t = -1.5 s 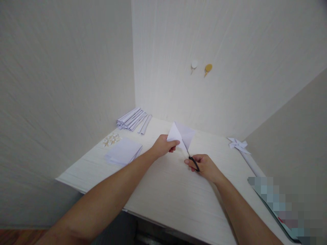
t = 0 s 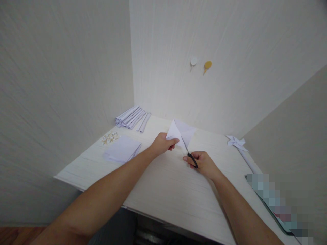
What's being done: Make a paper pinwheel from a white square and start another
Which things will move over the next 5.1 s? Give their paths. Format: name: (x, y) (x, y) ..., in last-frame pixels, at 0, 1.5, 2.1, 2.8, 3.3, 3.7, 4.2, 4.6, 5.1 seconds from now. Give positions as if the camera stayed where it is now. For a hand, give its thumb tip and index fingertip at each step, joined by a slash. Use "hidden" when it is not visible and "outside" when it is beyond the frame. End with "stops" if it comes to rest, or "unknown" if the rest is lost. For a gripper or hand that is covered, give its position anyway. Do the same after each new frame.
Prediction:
white paper square: (181, 134) (185, 141) (186, 147) (179, 134) (179, 130) stops
black-handled scissors: (190, 155) (202, 144) (205, 144) (195, 147) (189, 157) (188, 156) stops
left hand: (177, 141)/(174, 145) (176, 149)/(178, 146) (178, 145)/(179, 145) (174, 136)/(173, 141) (174, 132)/(172, 137) (174, 133)/(173, 138) stops
right hand: (181, 157)/(191, 166) (190, 148)/(195, 154) (194, 149)/(196, 154) (188, 148)/(189, 156) (182, 161)/(190, 168) stops

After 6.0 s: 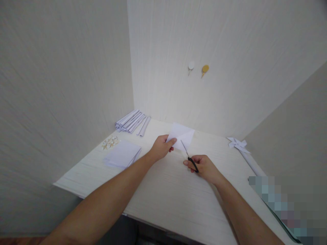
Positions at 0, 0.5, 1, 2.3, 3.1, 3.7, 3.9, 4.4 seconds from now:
white paper square: (181, 137) (182, 137) (182, 138) (179, 135) (181, 139) (201, 142) (219, 164) hidden
black-handled scissors: (189, 157) (189, 158) (189, 158) (193, 155) (199, 149) (242, 118) (241, 141) hidden
left hand: (177, 139)/(174, 146) (177, 140)/(174, 146) (177, 140)/(175, 146) (174, 139)/(172, 146) (174, 142)/(174, 146) (185, 138)/(194, 137) (201, 146)/(214, 148) unknown
right hand: (182, 162)/(192, 170) (182, 162)/(191, 170) (182, 162)/(191, 170) (188, 161)/(195, 167) (193, 153)/(200, 159) (222, 128)/(223, 126) (230, 158)/(223, 147) unknown

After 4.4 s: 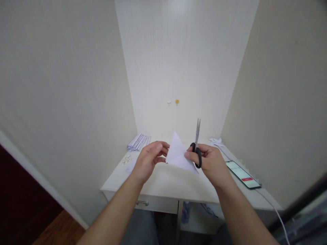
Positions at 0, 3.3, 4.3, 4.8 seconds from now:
white paper square: (179, 154) (180, 167) (180, 166) (181, 175)
black-handled scissors: (197, 144) (202, 203) (202, 205) (202, 211)
left hand: (167, 148)/(170, 148) (179, 166)/(181, 169) (180, 170)/(184, 169) (182, 180)/(185, 183)
right hand: (184, 154)/(186, 155) (194, 222)/(199, 228) (192, 223)/(201, 230) unknown

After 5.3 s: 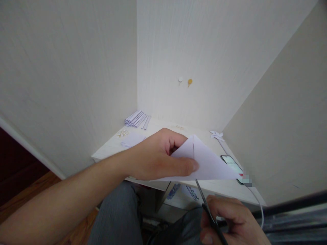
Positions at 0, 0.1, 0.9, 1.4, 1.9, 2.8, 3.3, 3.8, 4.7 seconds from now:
white paper square: (201, 161) (201, 161) (197, 158) (167, 146) (152, 148) (142, 147) (136, 144) (137, 143) (119, 134)
black-handled scissors: (206, 206) (206, 206) (203, 205) (192, 178) (179, 153) (173, 144) (164, 139) stops
left hand: (198, 169)/(208, 174) (198, 170)/(208, 175) (193, 165)/(200, 170) (169, 149)/(166, 153) (154, 150)/(151, 151) (141, 149)/(140, 149) (139, 145)/(139, 147) (137, 143)/(136, 147) (119, 135)/(120, 136)
right hand: (200, 230)/(215, 239) (201, 231)/(215, 239) (200, 229)/(215, 237) (191, 186)/(197, 191) (183, 157)/(183, 158) (174, 147)/(175, 144) (166, 140)/(167, 139) (165, 139)/(166, 142) unknown

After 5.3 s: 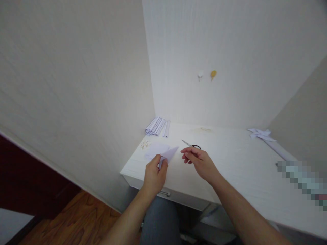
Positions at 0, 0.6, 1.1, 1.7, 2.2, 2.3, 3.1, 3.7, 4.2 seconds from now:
white paper square: (168, 155) (238, 192) (220, 191) (197, 180) (181, 171) (178, 170) (196, 183) (208, 191) (204, 191)
small metal pin: hidden hidden hidden hidden (192, 161) (190, 159) (224, 210) (236, 214) (227, 209)
left hand: (166, 159)/(166, 164) (233, 200)/(239, 194) (213, 192)/(214, 190) (194, 179)/(189, 172) (182, 172)/(180, 170) (179, 170)/(177, 169) (200, 181)/(195, 171) (215, 194)/(208, 183) (209, 191)/(205, 183)
right hand: (184, 151)/(180, 152) (251, 186)/(237, 194) (227, 188)/(227, 190) (200, 172)/(200, 171) (190, 160)/(189, 162) (190, 159)/(189, 160) (225, 208)/(221, 208) (236, 213)/(236, 207) (230, 209)/(235, 201)

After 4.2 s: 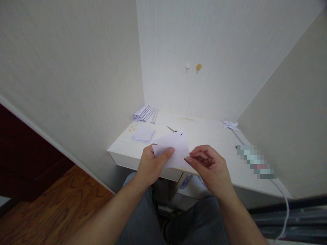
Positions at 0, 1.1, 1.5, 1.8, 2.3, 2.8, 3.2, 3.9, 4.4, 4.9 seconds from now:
white paper square: (172, 150) (176, 164) (175, 168) (174, 173) (177, 175) (177, 178) (177, 175) (177, 174) (177, 174) (183, 170)
small metal pin: (185, 159) (193, 161) hidden hidden hidden hidden hidden hidden hidden hidden
left hand: (174, 148)/(174, 146) (179, 158)/(177, 160) (178, 161)/(175, 164) (178, 164)/(177, 166) (179, 168)/(179, 170) (180, 171)/(181, 173) (180, 168)/(179, 171) (180, 167)/(178, 170) (179, 167)/(179, 167) (181, 165)/(177, 158)
right hand: (186, 159)/(191, 155) (195, 161)/(195, 159) (198, 169)/(195, 163) (199, 174)/(196, 170) (199, 176)/(197, 174) (196, 176)/(195, 173) (197, 171)/(197, 169) (197, 170)/(196, 166) (197, 168)/(197, 162) (191, 157)/(193, 157)

